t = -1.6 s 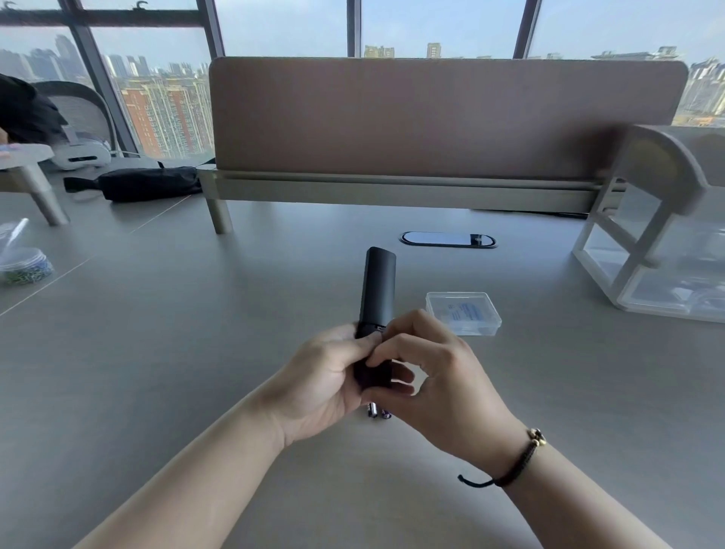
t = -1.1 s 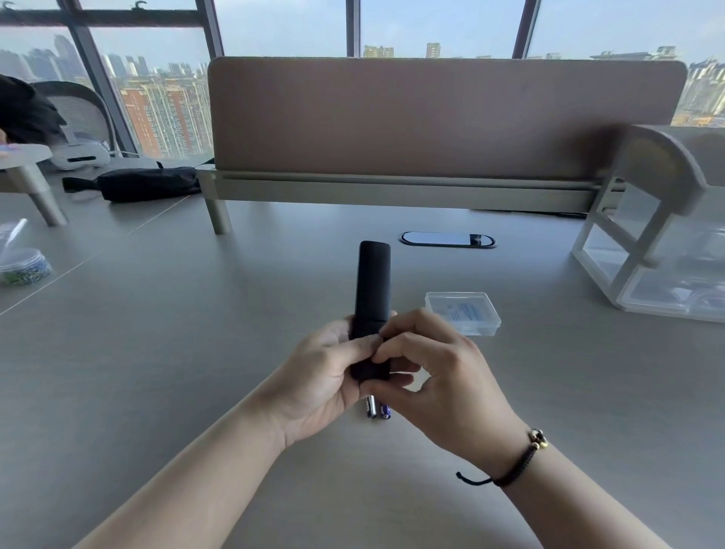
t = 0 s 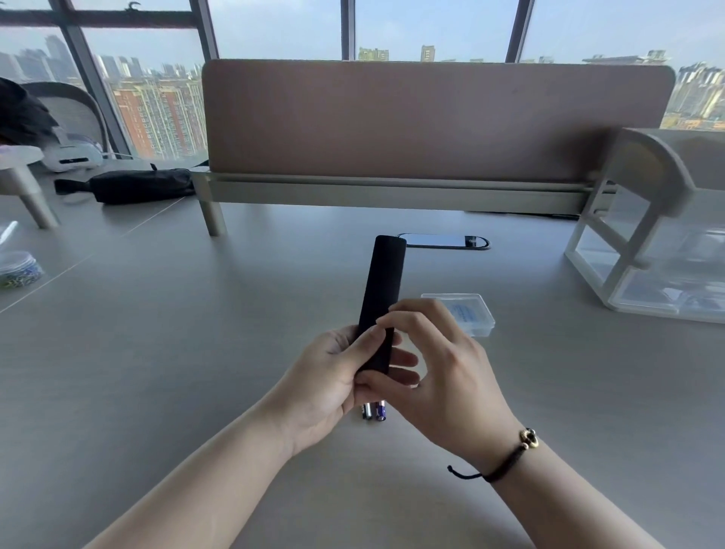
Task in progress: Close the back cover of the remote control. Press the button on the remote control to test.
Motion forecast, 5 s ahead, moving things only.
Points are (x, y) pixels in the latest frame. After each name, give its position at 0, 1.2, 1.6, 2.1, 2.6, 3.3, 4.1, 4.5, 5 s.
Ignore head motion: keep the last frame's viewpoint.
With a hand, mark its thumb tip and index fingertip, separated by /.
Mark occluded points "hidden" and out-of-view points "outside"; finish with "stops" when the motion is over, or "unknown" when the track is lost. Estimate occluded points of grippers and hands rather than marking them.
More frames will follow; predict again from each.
black remote control: (379, 306) (376, 300) (400, 337) (397, 353) (400, 360) (398, 360) (396, 360) stops
left hand: (381, 326)/(400, 343) (376, 329)/(397, 322) (407, 346)/(403, 317) (406, 355)/(419, 337) (410, 347)/(425, 334) (404, 349)/(417, 321) (388, 340)/(419, 327) (384, 330)/(414, 327) (384, 330)/(413, 328)
right hand: (368, 367)/(380, 325) (361, 367)/(380, 314) (403, 320)/(393, 320) (400, 338)/(387, 336) (395, 330)/(388, 341) (398, 336)/(385, 350) (396, 337)/(381, 348) (402, 340)/(386, 357) (401, 337)/(381, 353)

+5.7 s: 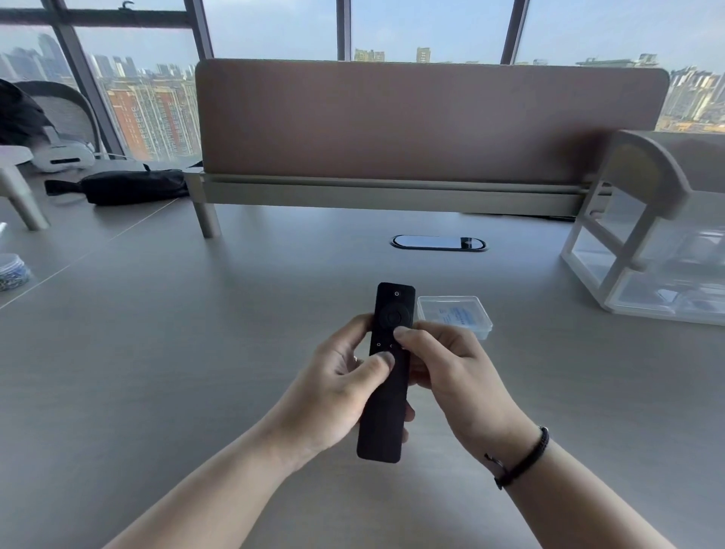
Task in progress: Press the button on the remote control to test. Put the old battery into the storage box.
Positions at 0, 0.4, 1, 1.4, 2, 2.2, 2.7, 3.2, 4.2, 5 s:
black remote control: (387, 370) (400, 376) (392, 375) (393, 377) (390, 390) (394, 396) (389, 398) (382, 395) (290, 376) (282, 381)
small clear plastic storage box: (455, 315) (455, 315) (455, 315) (455, 315) (455, 315) (455, 315) (455, 315) (455, 315) (455, 315) (444, 326)
left hand: (387, 350)/(408, 331) (404, 375)/(416, 334) (397, 364)/(414, 329) (397, 362)/(413, 328) (384, 335)/(408, 358) (384, 330)/(409, 360) (379, 336)/(398, 389) (374, 329)/(396, 355) (299, 324)/(288, 314) (416, 390)/(383, 383)
right hand: (397, 330)/(393, 366) (400, 330)/(399, 360) (400, 320)/(394, 364) (406, 321)/(392, 364) (398, 324)/(387, 369) (395, 316)/(392, 370) (393, 319)/(393, 370) (391, 335)/(385, 377) (371, 402)/(373, 356) (425, 353)/(437, 309)

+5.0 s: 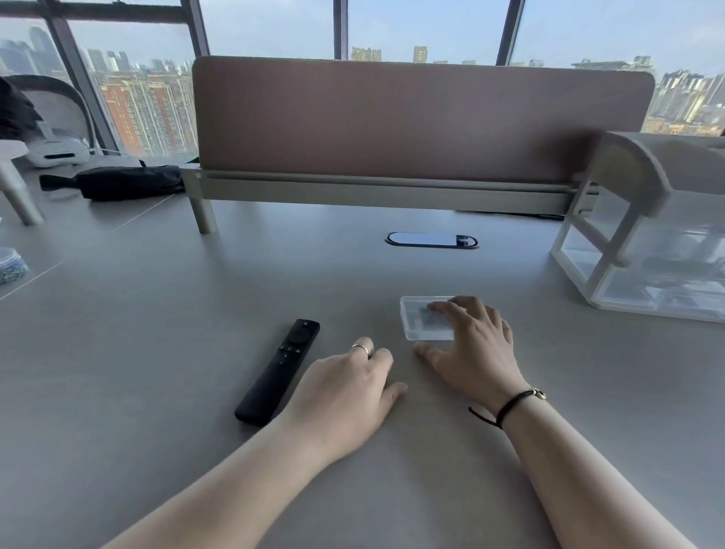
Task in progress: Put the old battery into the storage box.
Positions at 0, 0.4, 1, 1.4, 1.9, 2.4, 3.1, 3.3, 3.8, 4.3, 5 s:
pair of batteries: hidden hidden hidden (345, 356) (344, 351) (343, 346) (356, 357) (338, 338) (384, 377) (374, 390) (384, 374)
small clear plastic storage box: (434, 318) (422, 331) (409, 324) (402, 318) (386, 327) (394, 337) (426, 349) (415, 361) (391, 392) (396, 385) (398, 373)
left hand: (407, 379)/(376, 374) (368, 367)/(375, 362) (345, 386)/(371, 364) (389, 334)/(373, 339) (381, 317)/(361, 348) (390, 330)/(385, 340) (405, 371)/(394, 345) (375, 335)/(362, 326) (393, 374)/(413, 371) (404, 389)/(407, 363) (418, 409)/(369, 281)
right hand: (417, 345)/(428, 303) (403, 354)/(419, 320) (395, 337)/(413, 305) (395, 319)/(394, 312) (381, 326)/(372, 325) (415, 291)/(391, 317) (445, 281)/(435, 319) (425, 292)/(438, 333) (382, 322)/(413, 357) (391, 317)/(411, 350) (410, 300)/(399, 341)

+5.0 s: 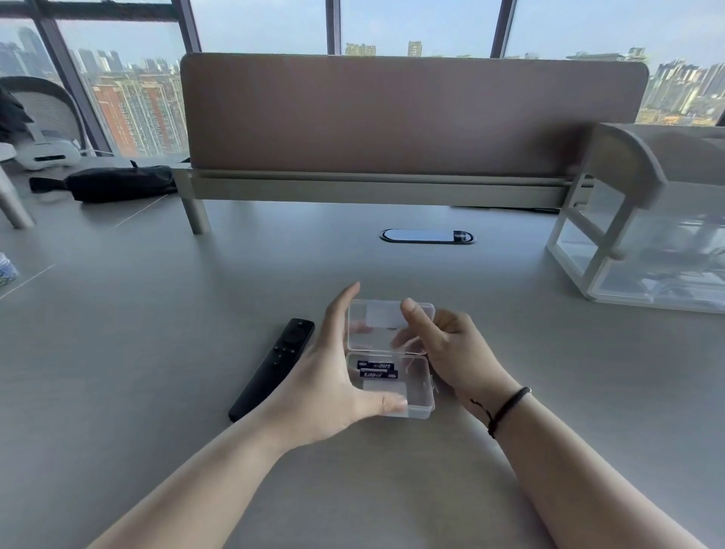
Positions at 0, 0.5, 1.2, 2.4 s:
small clear plastic storage box: (391, 372) (388, 373) (384, 370) (395, 336)
left hand: (413, 408)/(362, 279) (395, 402)/(389, 338) (378, 394)/(395, 367) (352, 349)/(327, 316)
right hand: (403, 298)/(394, 339) (388, 369)/(384, 349) (384, 405)/(395, 379) (405, 364)/(407, 343)

